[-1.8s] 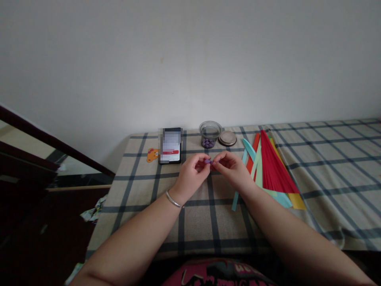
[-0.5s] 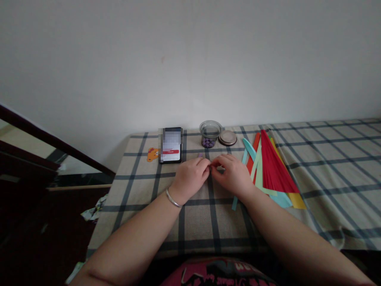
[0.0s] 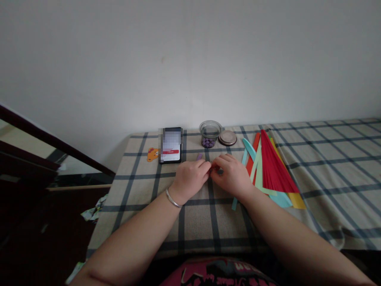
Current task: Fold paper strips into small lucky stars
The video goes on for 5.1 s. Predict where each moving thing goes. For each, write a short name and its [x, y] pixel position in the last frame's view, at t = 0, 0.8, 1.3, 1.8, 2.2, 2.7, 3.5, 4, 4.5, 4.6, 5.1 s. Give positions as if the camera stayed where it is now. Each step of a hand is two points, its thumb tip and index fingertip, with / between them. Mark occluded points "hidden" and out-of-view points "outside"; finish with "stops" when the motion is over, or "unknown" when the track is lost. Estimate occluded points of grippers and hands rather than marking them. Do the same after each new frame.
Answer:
purple paper strip star: [201, 159] [207, 163] [207, 162] [207, 166] [208, 166] [208, 165] [210, 163] stops
left hand: [206, 170]/[206, 171] [208, 163]/[210, 163] [208, 164]/[209, 159] [211, 169]/[209, 163] [214, 170]/[211, 166] [214, 170]/[210, 165] [211, 167]/[213, 161] [209, 165]/[212, 161] [209, 165]/[214, 158] stops
right hand: [215, 168]/[214, 171] [219, 160]/[216, 161] [212, 163]/[210, 164] [210, 165]/[210, 168] [211, 163]/[212, 165] [211, 161]/[213, 164] stops

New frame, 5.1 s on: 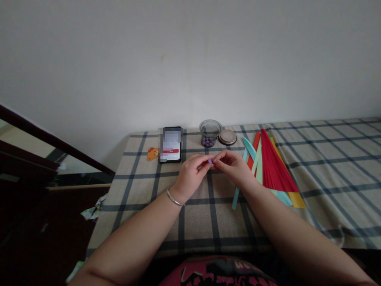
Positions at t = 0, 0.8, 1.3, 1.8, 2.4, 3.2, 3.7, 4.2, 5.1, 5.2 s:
left hand: [210, 164]/[215, 157] [210, 164]/[212, 157] [211, 164]/[213, 158] [211, 165]/[215, 160] [209, 164]/[215, 158] [208, 163]/[213, 157] [209, 163]/[214, 157] [210, 164]/[215, 158] [205, 164]/[207, 164] [205, 165]/[208, 165]

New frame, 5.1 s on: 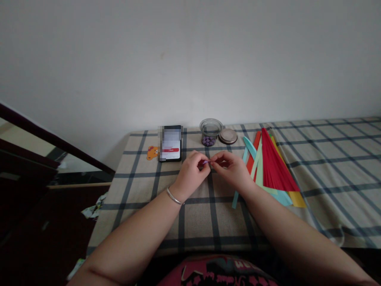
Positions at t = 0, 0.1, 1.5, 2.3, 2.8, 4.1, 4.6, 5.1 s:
left hand: [205, 163]/[208, 163] [205, 163]/[208, 164] [207, 162]/[211, 162] [210, 166]/[212, 162] [212, 164]/[214, 159] stops
right hand: [211, 163]/[211, 162] [212, 163]/[210, 162] [219, 158]/[216, 159] [211, 162]/[211, 165] [213, 157]/[215, 163] [213, 161]/[218, 162] [213, 160]/[219, 162] [212, 160]/[215, 160]

